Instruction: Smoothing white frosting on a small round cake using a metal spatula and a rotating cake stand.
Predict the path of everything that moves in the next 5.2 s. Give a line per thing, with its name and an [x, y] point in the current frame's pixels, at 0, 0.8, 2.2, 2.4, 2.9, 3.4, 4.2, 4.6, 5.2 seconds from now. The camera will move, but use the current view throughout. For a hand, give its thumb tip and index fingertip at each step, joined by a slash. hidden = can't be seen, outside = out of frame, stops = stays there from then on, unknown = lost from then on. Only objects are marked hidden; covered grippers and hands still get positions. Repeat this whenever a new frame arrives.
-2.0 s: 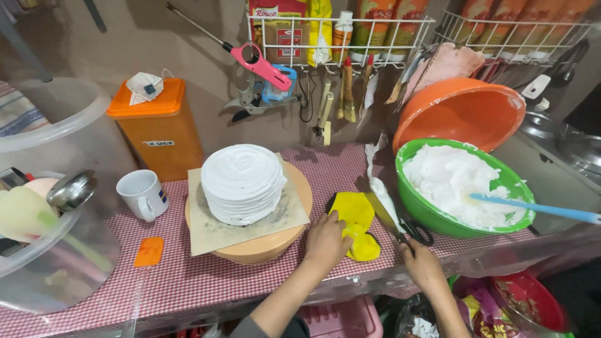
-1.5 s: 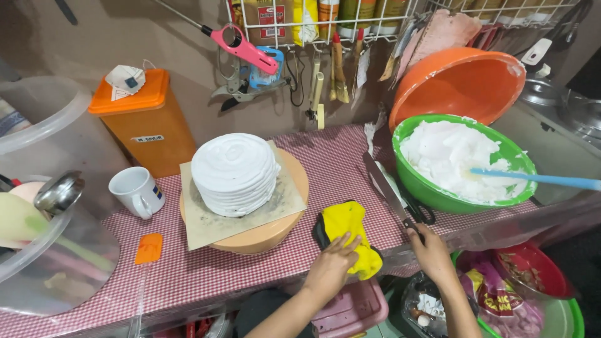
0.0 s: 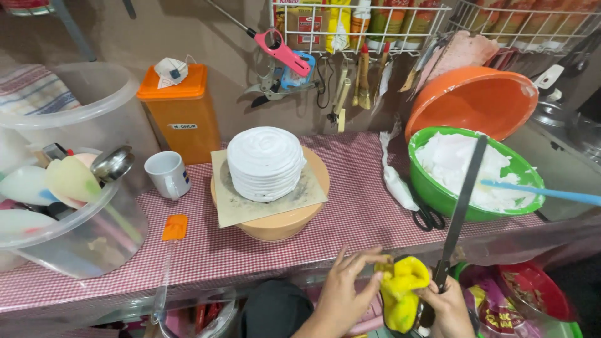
metal icing spatula with black handle: [454, 235] [483, 190] [308, 132] [304, 140] [305, 123] [316, 133] [317, 131] [325, 148] [311, 126]
yellow and black cloth: [402, 289] [389, 270] [375, 229] stops
left hand: [379, 275]/[387, 263] [351, 276]/[347, 276] [317, 256]/[332, 230] [307, 258]/[325, 225] [281, 256]/[293, 217] [254, 257]/[265, 226] [305, 257]/[307, 223] [283, 264]/[288, 226] [246, 252]/[252, 222]
right hand: [410, 287]/[432, 292] [428, 264]/[453, 267] [338, 139]/[329, 130] [342, 146]/[329, 135] [339, 127]/[327, 121] [350, 138]/[340, 136] [345, 138]/[344, 132] [357, 151]/[346, 149] [343, 134]/[337, 129]

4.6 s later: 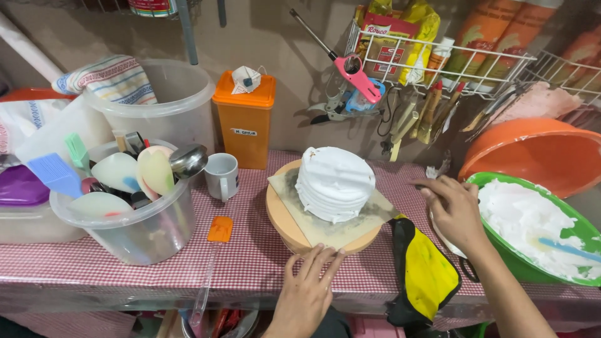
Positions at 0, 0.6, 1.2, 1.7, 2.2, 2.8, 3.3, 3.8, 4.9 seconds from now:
metal icing spatula with black handle: [390, 180] [375, 155] [377, 161] [381, 161] [365, 197] [380, 198] [370, 164] [363, 155] [386, 174]
square cake board: [332, 203] [334, 206] [326, 205] [328, 207] [328, 207] [322, 206] [320, 208] [319, 205] [319, 201]
left hand: [329, 291]/[341, 253] [293, 271]/[306, 242] [346, 303]/[361, 269] [318, 292]/[333, 258] [284, 276]/[300, 250] [274, 260]/[283, 238] [358, 298]/[380, 262] [328, 295]/[342, 257] [301, 270]/[308, 231]
right hand: [425, 189]/[411, 184] [409, 169]/[401, 162] [412, 172]/[404, 165] [415, 173]/[408, 168] [408, 197]/[393, 193] [424, 209]/[413, 201] [404, 177]/[397, 170] [398, 168]/[390, 161] [418, 180]/[408, 176]

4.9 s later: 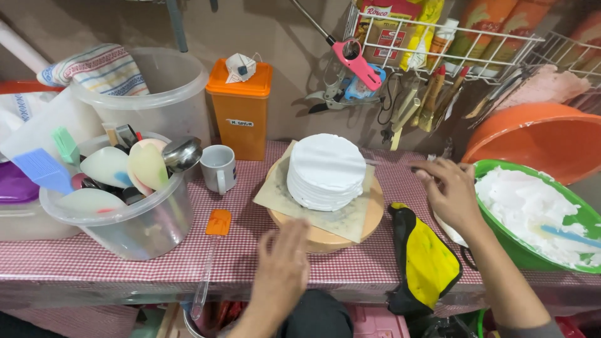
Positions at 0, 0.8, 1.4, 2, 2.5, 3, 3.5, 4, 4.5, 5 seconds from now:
metal icing spatula with black handle: [387, 164] [371, 172] [387, 190] [527, 251] [594, 312] [544, 276] [567, 264] outside [538, 298] [378, 125]
square cake board: [318, 192] [332, 191] [327, 197] stops
left hand: [301, 262]/[308, 224] [289, 264]/[304, 232] [270, 245]/[274, 214] [347, 286]/[359, 258] [349, 285]/[361, 257] [348, 283]/[363, 254] [349, 287]/[366, 247] [350, 287]/[365, 248] [349, 281]/[362, 250] [360, 282]/[365, 243]
right hand: [420, 170]/[409, 166] [409, 171]/[393, 171] [429, 195]/[413, 191] [536, 291]/[543, 274] outside [574, 311]/[561, 309] [585, 308]/[581, 283] outside [539, 324]/[525, 319] [448, 124]/[420, 117]

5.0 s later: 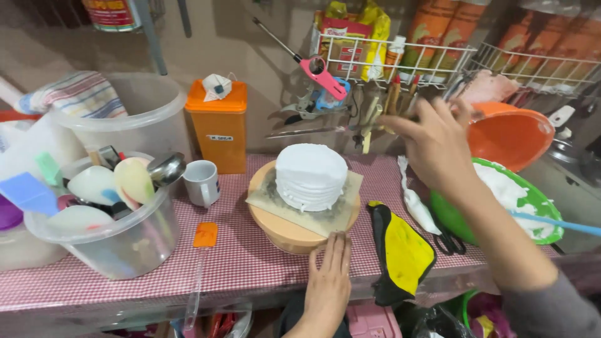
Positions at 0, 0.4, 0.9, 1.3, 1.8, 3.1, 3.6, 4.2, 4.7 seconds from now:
metal icing spatula with black handle: [346, 129] [281, 115] [279, 123] [280, 127] [280, 135] [276, 126] [276, 128] [278, 137] [282, 147]
left hand: [346, 277]/[347, 238] [327, 275]/[341, 241] [317, 276]/[332, 241] [297, 279]/[315, 241] [272, 272]/[288, 235] [310, 267]/[319, 237] [359, 287]/[370, 241] [331, 284]/[354, 246] [302, 286]/[320, 250]
right hand: [404, 123]/[380, 119] [287, 105]/[277, 110] [273, 119]/[282, 115] [277, 124]/[287, 116] [276, 126]/[287, 122] [281, 122]/[278, 111] [274, 119]/[282, 110] [277, 126]/[284, 126] [283, 130]/[290, 130]

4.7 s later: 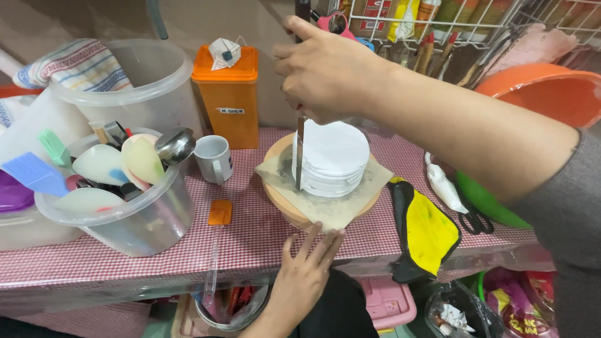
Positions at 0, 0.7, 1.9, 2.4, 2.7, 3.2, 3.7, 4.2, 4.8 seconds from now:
metal icing spatula with black handle: [300, 122] [298, 127] [298, 125] [299, 116] [303, 120] [308, 121] [291, 109] [313, 130] [318, 125]
left hand: [322, 268]/[341, 232] [250, 240]/[263, 208] [268, 226]/[281, 205] [359, 242]/[364, 216] [344, 246]/[350, 218] [310, 244]/[319, 216] [318, 248]/[326, 217] [323, 248]/[330, 217] [326, 249]/[331, 217]
right hand: [301, 102]/[310, 102] [302, 99]/[312, 110] [300, 92]/[309, 102] [309, 93]/[311, 100] [308, 95]/[316, 101] [314, 96]/[316, 105] [293, 84]/[293, 89] [324, 101]/[332, 115] [330, 99]/[324, 113]

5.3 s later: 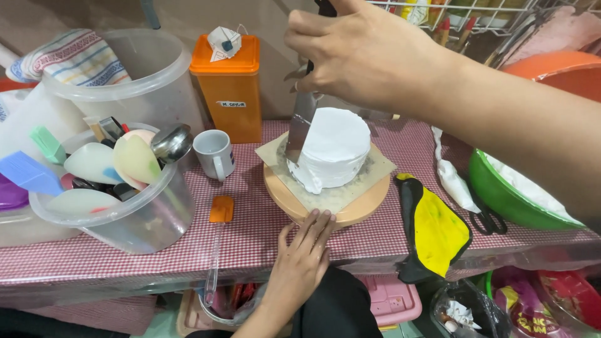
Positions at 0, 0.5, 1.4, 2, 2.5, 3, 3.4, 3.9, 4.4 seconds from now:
metal icing spatula with black handle: [305, 101] [298, 112] [300, 109] [287, 106] [297, 104] [303, 112] [314, 115] [312, 116] [320, 119]
left hand: [327, 251]/[334, 217] [336, 251]/[344, 220] [327, 253]/[338, 219] [329, 251]/[338, 218] [315, 248]/[328, 215] [303, 244]/[315, 212] [282, 233]/[294, 203] [387, 254]/[387, 218] [341, 248]/[352, 222]
right hand: [325, 83]/[299, 85] [305, 80]/[315, 93] [300, 87]/[310, 91] [290, 69]/[299, 80] [293, 89]/[305, 78] [312, 83]/[314, 88] [317, 92]/[322, 94] [320, 88]/[324, 91] [328, 95]/[331, 94]

